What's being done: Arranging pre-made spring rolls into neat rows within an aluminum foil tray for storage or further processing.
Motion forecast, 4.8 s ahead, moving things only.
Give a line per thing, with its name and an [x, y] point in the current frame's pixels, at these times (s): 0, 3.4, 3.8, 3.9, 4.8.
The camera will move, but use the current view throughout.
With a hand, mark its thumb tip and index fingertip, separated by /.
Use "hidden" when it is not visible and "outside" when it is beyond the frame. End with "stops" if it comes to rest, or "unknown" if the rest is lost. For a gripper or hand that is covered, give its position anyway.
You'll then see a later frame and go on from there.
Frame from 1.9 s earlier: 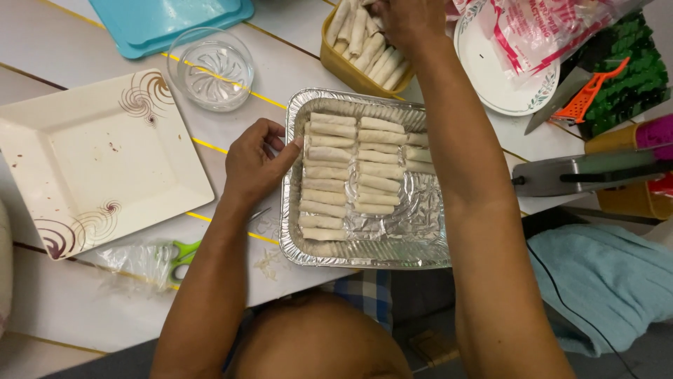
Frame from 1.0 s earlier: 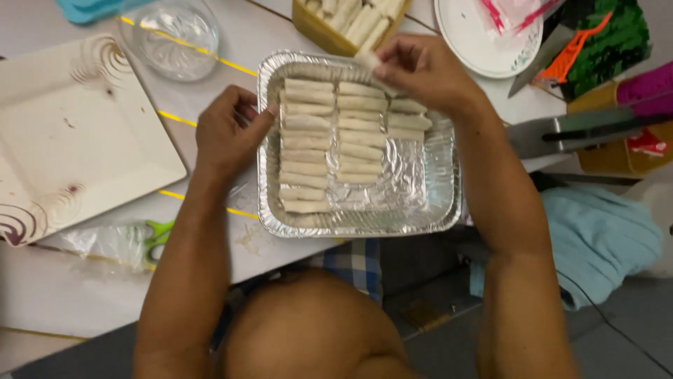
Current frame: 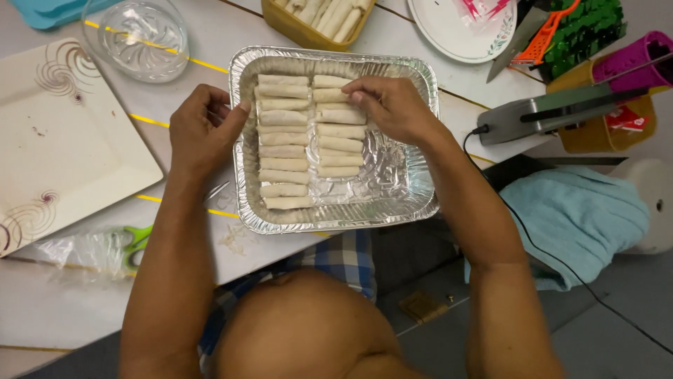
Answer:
white spring roll: hidden hidden outside outside [365, 99]

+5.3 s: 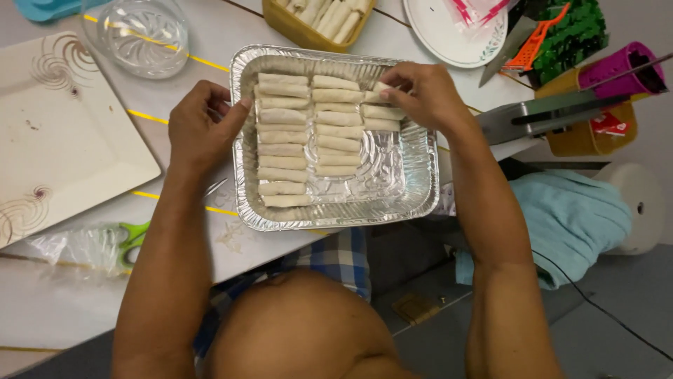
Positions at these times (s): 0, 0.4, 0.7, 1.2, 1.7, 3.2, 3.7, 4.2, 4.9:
right hand: [381, 94]/[378, 85] [377, 95]/[371, 92] [401, 77]/[391, 69] [399, 98]/[392, 87] [387, 104]/[384, 95] [389, 121]/[392, 117] [384, 121]/[375, 95] [384, 123]/[376, 100] [383, 109]/[382, 92]

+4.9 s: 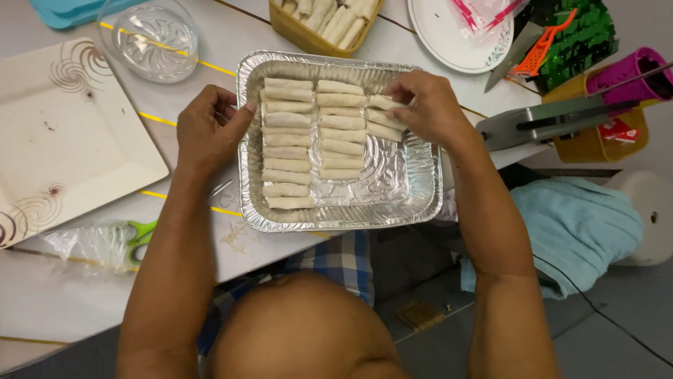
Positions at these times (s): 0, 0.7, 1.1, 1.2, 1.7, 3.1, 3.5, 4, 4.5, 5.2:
white spring roll: [386, 104] [284, 81] [283, 83] [283, 82] [284, 79] [290, 81] stops
white spring roll: [385, 119] hidden hidden hidden hidden [383, 120] [336, 100] [283, 103] [294, 105] [290, 104]
right hand: [389, 114]/[388, 97] [287, 87]/[286, 73] [291, 78]/[280, 72] [289, 87]/[277, 72] [294, 79]/[281, 66] [387, 125]/[380, 110] [337, 110]/[333, 96] [293, 116]/[284, 96] [321, 123]/[314, 94] [321, 118]/[315, 91]

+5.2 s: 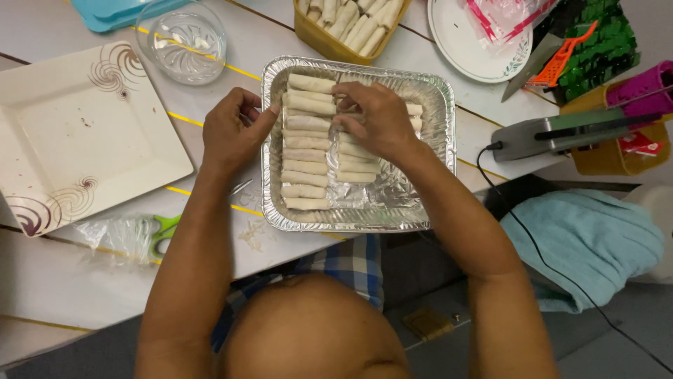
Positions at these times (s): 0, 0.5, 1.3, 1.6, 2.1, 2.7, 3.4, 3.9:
white spring roll: hidden hidden hidden hidden [346, 4] [308, 125] [306, 133] [307, 133]
right hand: [339, 120]/[336, 94] [360, 16]/[363, 4] outside outside [345, 8]/outside [319, 138]/[331, 121] [314, 143]/[322, 126] [317, 146]/[326, 125]

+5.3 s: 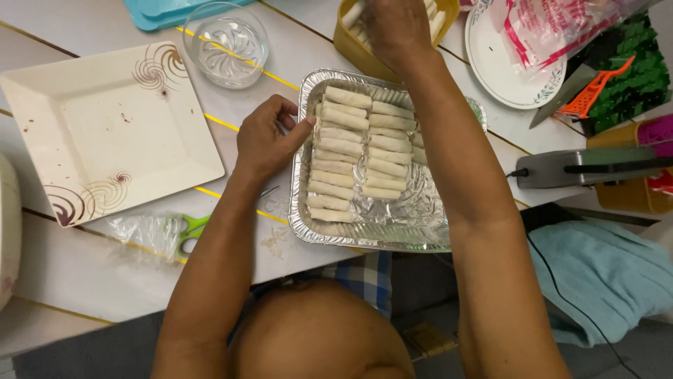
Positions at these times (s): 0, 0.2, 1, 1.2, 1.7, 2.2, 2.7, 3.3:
white spring roll: [354, 14] [358, 13] [335, 158] [334, 157] [340, 159] [338, 159] stops
right hand: [380, 19]/[378, 17] [380, 17]/[381, 17] [345, 165]/[352, 159] [342, 164]/[351, 159] [353, 171]/[366, 150] [348, 166]/[359, 162] [342, 170]/[355, 155] [400, 127]/[406, 108]

